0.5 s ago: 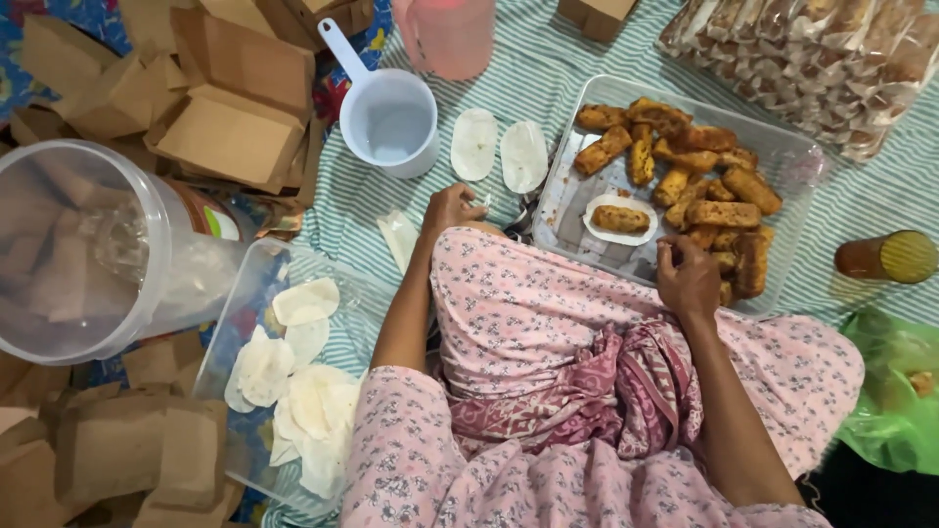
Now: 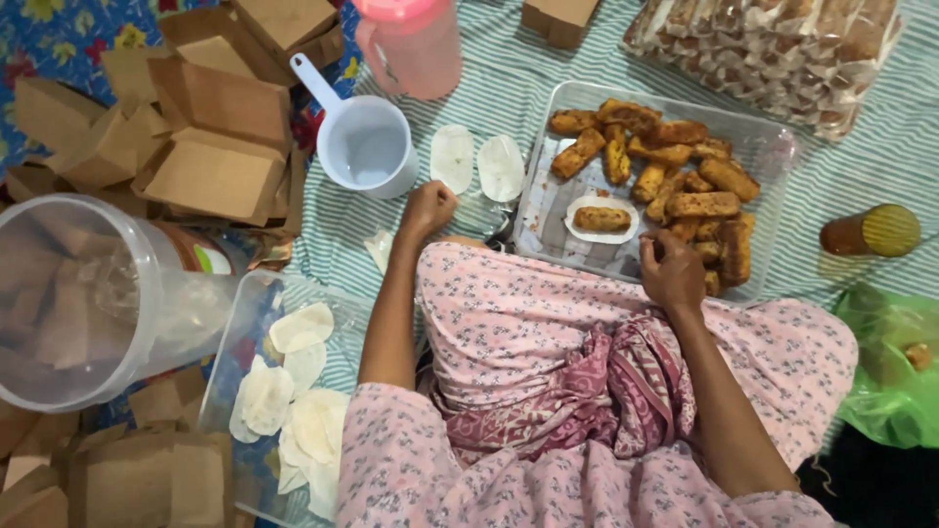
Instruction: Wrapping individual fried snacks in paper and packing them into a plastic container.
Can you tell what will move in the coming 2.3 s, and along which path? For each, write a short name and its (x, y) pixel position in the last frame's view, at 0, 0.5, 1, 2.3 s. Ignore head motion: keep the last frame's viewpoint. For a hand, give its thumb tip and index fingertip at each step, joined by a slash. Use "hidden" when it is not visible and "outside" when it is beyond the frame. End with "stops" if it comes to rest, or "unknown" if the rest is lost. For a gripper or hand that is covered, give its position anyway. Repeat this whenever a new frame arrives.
white oval paper liner: (452, 157) (425, 117) (630, 174) (717, 193)
small clear plastic wrapper: (497, 203) (540, 189) (604, 168) (621, 215)
left hand: (449, 199)/(447, 205) (431, 125)/(434, 115) (593, 157)/(598, 144) (609, 186)/(623, 178)
right hand: (645, 243)/(644, 238) (643, 242)/(641, 237) (647, 240)/(645, 239) (757, 169)/(772, 165)

